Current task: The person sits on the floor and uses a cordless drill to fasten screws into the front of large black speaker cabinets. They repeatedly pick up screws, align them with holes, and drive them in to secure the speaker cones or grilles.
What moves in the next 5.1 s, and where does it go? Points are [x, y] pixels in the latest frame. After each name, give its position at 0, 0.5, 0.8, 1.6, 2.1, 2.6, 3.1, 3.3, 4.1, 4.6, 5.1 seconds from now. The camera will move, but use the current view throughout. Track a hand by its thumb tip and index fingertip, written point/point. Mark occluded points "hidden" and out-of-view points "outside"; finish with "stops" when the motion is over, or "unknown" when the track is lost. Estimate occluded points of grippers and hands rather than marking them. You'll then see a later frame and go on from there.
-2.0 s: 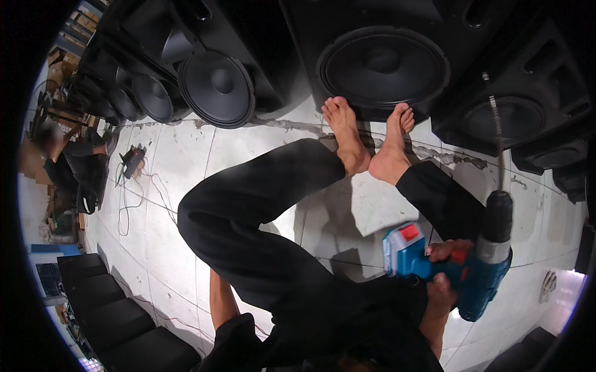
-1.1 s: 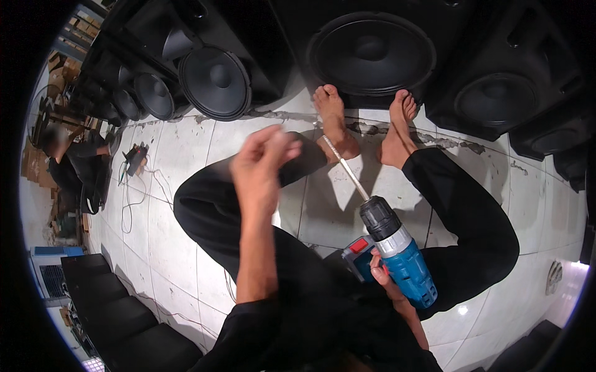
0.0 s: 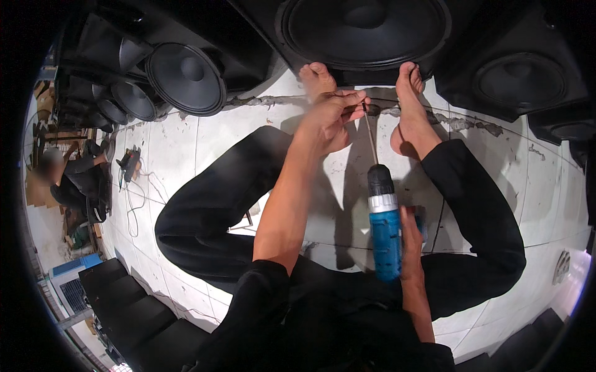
blue cordless drill with long bit: [385, 221] [380, 184] [377, 177] [379, 175] [379, 172] [383, 174] [379, 169] [379, 169] [378, 166] stops
small black screw: [363, 103] [366, 90] [368, 84] [369, 82] [369, 81] [371, 76] [366, 75] [366, 74] stops
left hand: [357, 93]/[357, 94] [359, 77]/[359, 75] [369, 84]/[369, 85] [369, 83]/[367, 84] [367, 78]/[372, 81] [381, 145]/[369, 150] [377, 162]/[381, 168] [376, 162]/[381, 168] [376, 157]/[380, 165] [375, 154]/[379, 162] [373, 151]/[378, 158]
right hand: [382, 230]/[394, 204] [406, 201]/[388, 170] [405, 195]/[385, 165] [404, 191]/[386, 162] [406, 188]/[386, 158] [404, 186]/[389, 158] [401, 180]/[386, 156] [400, 179]/[385, 155] [400, 181]/[384, 151] [398, 184]/[384, 149] [400, 181]/[382, 147]

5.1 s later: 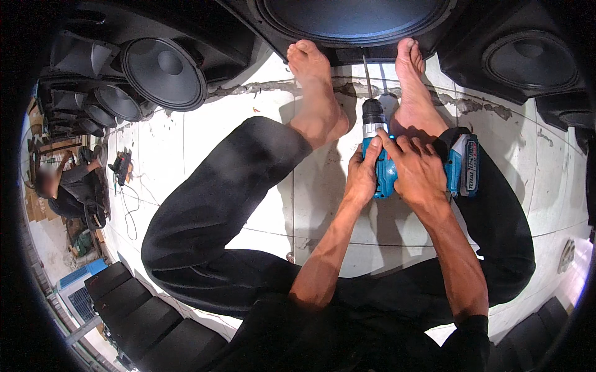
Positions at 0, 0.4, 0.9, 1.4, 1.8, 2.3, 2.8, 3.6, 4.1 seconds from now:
blue cordless drill with long bit: [379, 149] [379, 148] [378, 148] [388, 146] [414, 184] [450, 237] [435, 227] [470, 220] [471, 223]
left hand: [373, 137]/[379, 144] [374, 136]/[381, 143] [372, 137]/[382, 144] [111, 239]/[116, 222] [309, 108]/[302, 102] [324, 55]/[318, 48] [307, 43]/[307, 49] [216, 199]/[218, 194] [193, 218]/[199, 204]
right hand: [404, 170]/[383, 132] [402, 165]/[384, 130] [404, 165]/[384, 131] [411, 159]/[390, 129] [429, 204]/[414, 171] [419, 271]/[462, 221] [408, 261]/[441, 221] [451, 255]/[446, 236] [441, 258]/[444, 229]

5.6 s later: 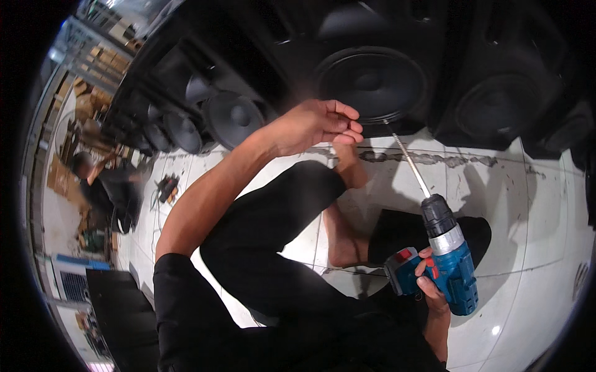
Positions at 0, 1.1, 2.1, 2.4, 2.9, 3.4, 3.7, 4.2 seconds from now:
blue cordless drill with long bit: [451, 254] [463, 239] [460, 234] [422, 230] [422, 220] [418, 212] stops
small black screw: hidden [400, 131] [410, 110] [406, 75] [400, 67] stops
left hand: [345, 120]/[358, 119] [394, 120]/[402, 122] [413, 93]/[418, 103] [412, 69]/[423, 76] [406, 65]/[418, 70] stops
right hand: [419, 280]/[428, 258] [435, 259]/[445, 237] [439, 237]/[441, 227] [406, 231]/[434, 218] [414, 218]/[426, 209] [407, 210]/[420, 200] [405, 208]/[424, 200] [404, 212]/[425, 203]

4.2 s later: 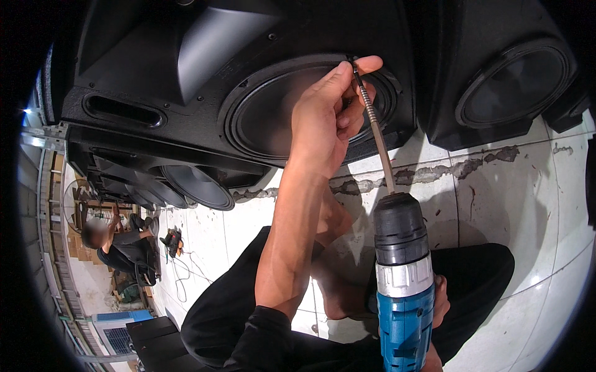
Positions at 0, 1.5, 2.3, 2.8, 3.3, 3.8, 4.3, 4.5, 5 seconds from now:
blue cordless drill with long bit: [405, 289] [404, 282] [411, 272] [410, 270] [412, 268] [467, 293] [470, 288] [470, 287] [471, 283]
left hand: [338, 67]/[374, 68] [333, 90]/[366, 97] [401, 270]/[422, 251] [396, 250]/[425, 239] [357, 194]/[369, 195] [370, 177]/[369, 166] [375, 154]/[375, 144] [380, 154]/[379, 141] [380, 150]/[375, 132]
right hand: [385, 290]/[409, 283] [391, 284]/[413, 275] [395, 281]/[429, 253] [397, 282]/[440, 249] [408, 289]/[439, 256] [428, 315]/[458, 283] [443, 310]/[469, 273] [441, 306]/[472, 271] [442, 304]/[473, 269]

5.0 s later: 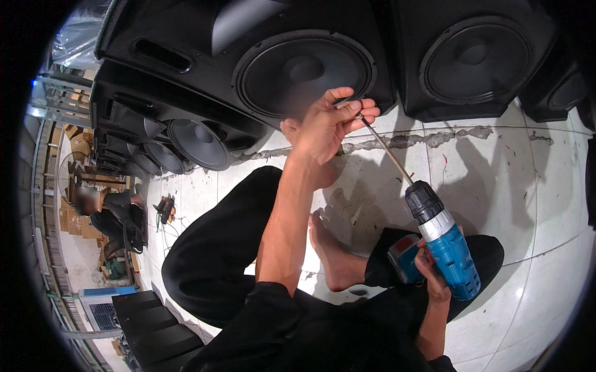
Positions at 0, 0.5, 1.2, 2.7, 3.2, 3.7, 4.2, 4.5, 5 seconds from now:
blue cordless drill with long bit: [444, 240] [423, 224] [402, 209] [403, 214] [403, 199] [405, 191] [405, 187] [403, 187] [401, 183]
small black screw: [359, 115] [364, 100] [368, 72] [368, 75] [363, 75] [373, 67] stops
left hand: [355, 101]/[353, 91] [360, 85]/[364, 84] [365, 70]/[376, 73] [367, 67]/[376, 70] [365, 67]/[374, 70] [369, 109]/[380, 122] [408, 162]/[400, 178] [404, 163]/[392, 173] [399, 159]/[407, 167]
right hand: [416, 256]/[446, 228] [392, 242]/[426, 217] [389, 210]/[399, 208] [390, 218]/[409, 205] [397, 203]/[411, 193] [403, 200]/[417, 182] [403, 199]/[422, 173] [403, 196]/[422, 171] [403, 192]/[418, 166]

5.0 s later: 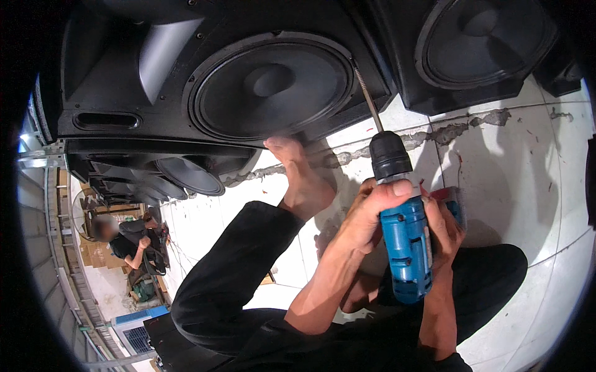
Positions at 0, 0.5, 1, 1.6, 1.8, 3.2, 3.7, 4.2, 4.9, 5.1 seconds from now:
blue cordless drill with long bit: [402, 212] [429, 249] [432, 269] [415, 255] [397, 240] [390, 224] [390, 223] [389, 221] [388, 218] [389, 215]
small black screw: hidden hidden [338, 145] [354, 137] [363, 123] [357, 99] stops
left hand: [396, 188]/[412, 184] [346, 156]/[352, 156] [331, 138]/[338, 142] [351, 128]/[356, 134] [359, 114]/[367, 120] [349, 99]/[364, 101] [348, 98]/[363, 100] [349, 98]/[361, 100] [346, 98]/[360, 98] [349, 118]/[364, 126]
right hand: [406, 221]/[423, 192] [438, 244]/[442, 235] [435, 266]/[441, 258] [429, 262]/[421, 245] [419, 250]/[400, 229] [412, 232]/[387, 216] [411, 232]/[389, 213] [407, 233]/[387, 211] [403, 232]/[387, 207] [400, 231]/[386, 206]

